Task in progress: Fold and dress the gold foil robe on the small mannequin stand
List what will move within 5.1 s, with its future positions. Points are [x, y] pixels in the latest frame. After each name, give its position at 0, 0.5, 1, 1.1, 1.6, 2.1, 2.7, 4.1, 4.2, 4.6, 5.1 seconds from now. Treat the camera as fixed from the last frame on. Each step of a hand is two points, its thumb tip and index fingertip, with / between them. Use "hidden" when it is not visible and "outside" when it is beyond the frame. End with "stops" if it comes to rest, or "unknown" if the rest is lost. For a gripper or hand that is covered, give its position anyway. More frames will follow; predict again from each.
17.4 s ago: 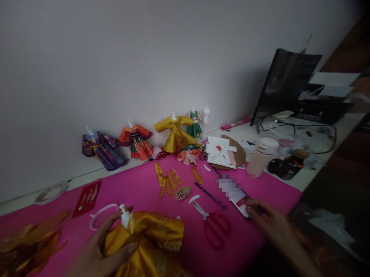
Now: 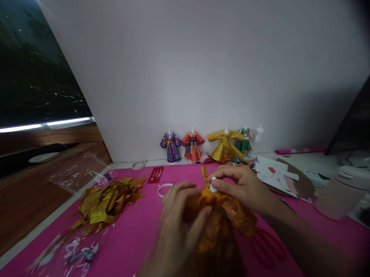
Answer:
left hand: [201, 205]/[200, 197] [206, 205]/[207, 196] [207, 207]/[213, 203] [206, 204]/[214, 205] [206, 198]/[212, 202] [208, 198]/[213, 201] [207, 200]/[213, 204] [204, 196]/[210, 201] stops
right hand: [210, 182]/[209, 188] [211, 188]/[208, 192] [209, 191]/[208, 194] [209, 190]/[208, 193] [211, 191]/[210, 194] stops

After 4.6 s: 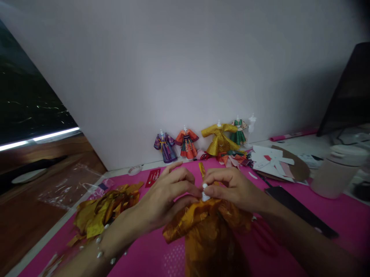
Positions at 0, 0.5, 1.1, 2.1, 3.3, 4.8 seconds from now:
gold robe on small white mannequin: [210, 233] [210, 233] [211, 233] [211, 235] [220, 227] [215, 227]
left hand: [197, 197]/[200, 201] [197, 196]/[200, 201] [197, 195]/[201, 202] [206, 204]/[206, 206] [215, 204]/[217, 207] [211, 193]/[210, 184]
right hand: [201, 192]/[202, 197] [202, 192]/[204, 197] [202, 192]/[201, 192] [207, 189]/[208, 196] [213, 186]/[213, 191] [211, 184]/[208, 189]

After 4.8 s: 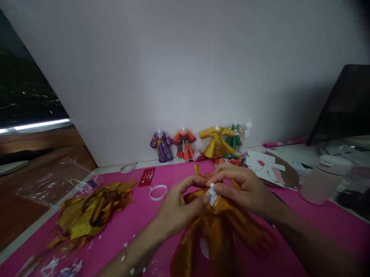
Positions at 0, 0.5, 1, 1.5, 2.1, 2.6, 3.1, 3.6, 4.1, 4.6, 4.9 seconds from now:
gold robe on small white mannequin: [214, 229] [214, 230] [215, 230] [217, 232] [216, 231] [221, 229] [222, 229] stops
left hand: [211, 195]/[209, 186] [212, 197]/[211, 194] [215, 199]/[212, 193] [217, 204]/[213, 193] [217, 201]/[212, 183] [211, 205]/[216, 205] [214, 205]/[218, 209] [214, 205]/[219, 207] [214, 201]/[217, 208] [213, 200]/[217, 202] [214, 201]/[218, 204]
right hand: [211, 186]/[208, 190] [221, 189]/[214, 185] [220, 196]/[217, 193] [227, 203]/[223, 206] [224, 201]/[225, 207] [224, 197]/[227, 206] [224, 198]/[225, 207] [226, 200]/[232, 209] [227, 189]/[225, 195] [223, 192]/[218, 196] [223, 194]/[216, 197]

